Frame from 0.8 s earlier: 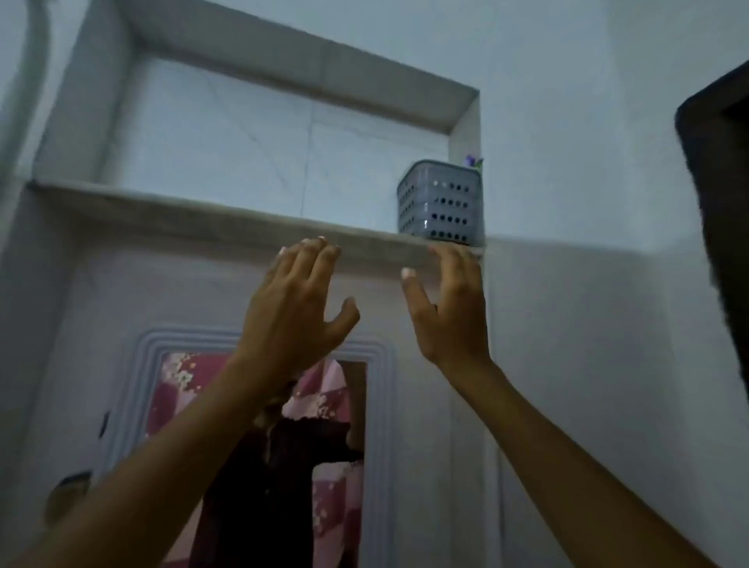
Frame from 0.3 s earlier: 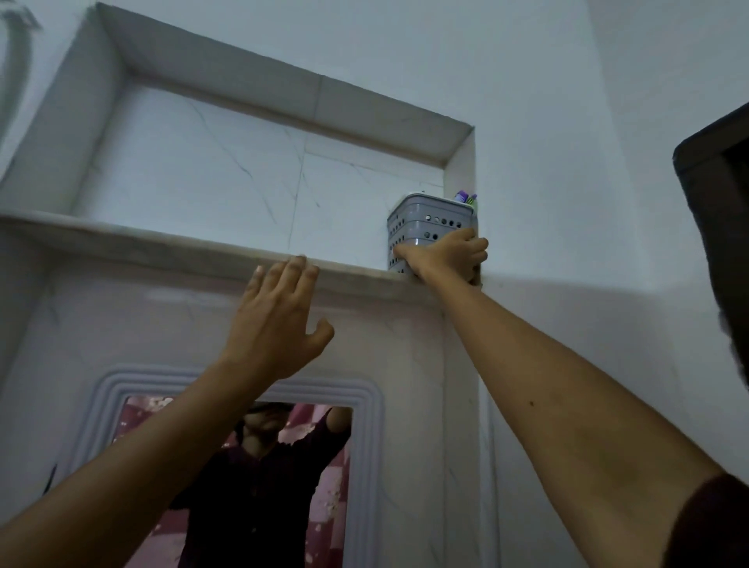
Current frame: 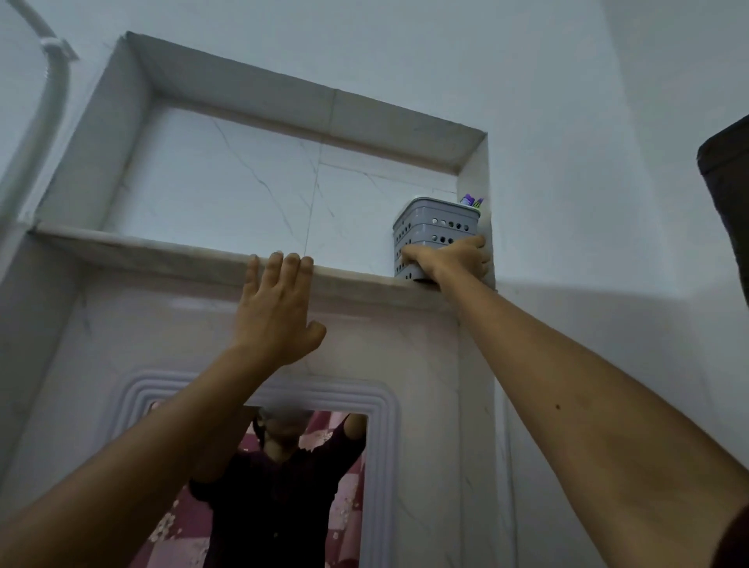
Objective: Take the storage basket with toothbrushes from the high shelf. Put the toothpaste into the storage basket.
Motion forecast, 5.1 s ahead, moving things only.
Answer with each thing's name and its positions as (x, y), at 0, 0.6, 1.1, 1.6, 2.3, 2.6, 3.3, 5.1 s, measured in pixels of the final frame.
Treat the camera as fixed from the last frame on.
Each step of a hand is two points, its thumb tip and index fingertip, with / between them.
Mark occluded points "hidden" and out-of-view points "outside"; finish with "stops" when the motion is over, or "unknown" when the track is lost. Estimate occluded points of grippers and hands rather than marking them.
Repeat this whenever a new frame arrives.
gray perforated toothbrush basket: (437, 238) (455, 270) outside outside outside outside outside outside
left hand: (321, 319)/(304, 255) (323, 388)/(291, 309) outside outside unknown
right hand: (401, 252)/(474, 245) (413, 286)/(488, 272) outside outside unknown

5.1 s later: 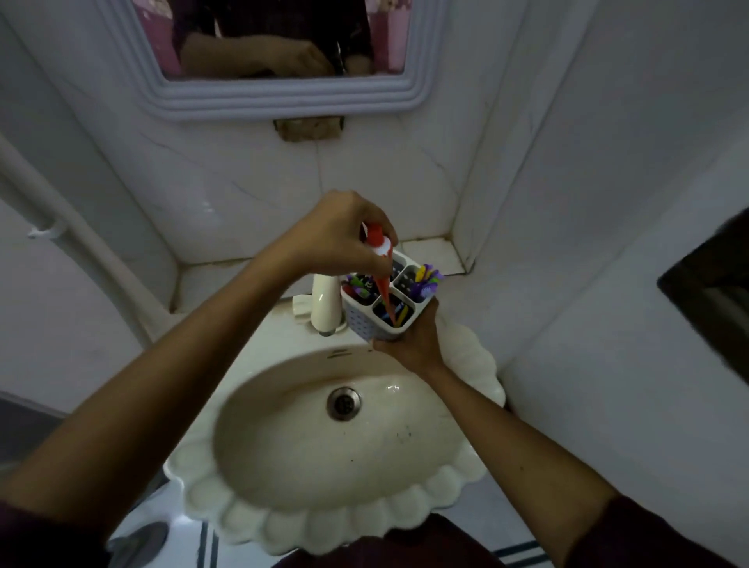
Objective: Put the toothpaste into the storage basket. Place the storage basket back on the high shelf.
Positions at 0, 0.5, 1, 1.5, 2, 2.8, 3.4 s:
gray perforated toothbrush basket: (386, 300) (393, 302) (383, 293) (398, 233) outside hidden hidden
dark red toothpaste tube with white end: hidden hidden (373, 258) (385, 174) hidden hidden hidden
bright red toothpaste tube with red cap: (380, 269) (396, 299) (394, 298) (408, 212) hidden hidden hidden
left hand: (388, 263)/(394, 243) (405, 307)/(388, 296) (348, 234)/(333, 219) (284, 216)/(264, 195) outside unknown
right hand: (376, 345)/(411, 293) (374, 344)/(410, 294) (370, 338)/(409, 283) (370, 273)/(431, 225) outside unknown

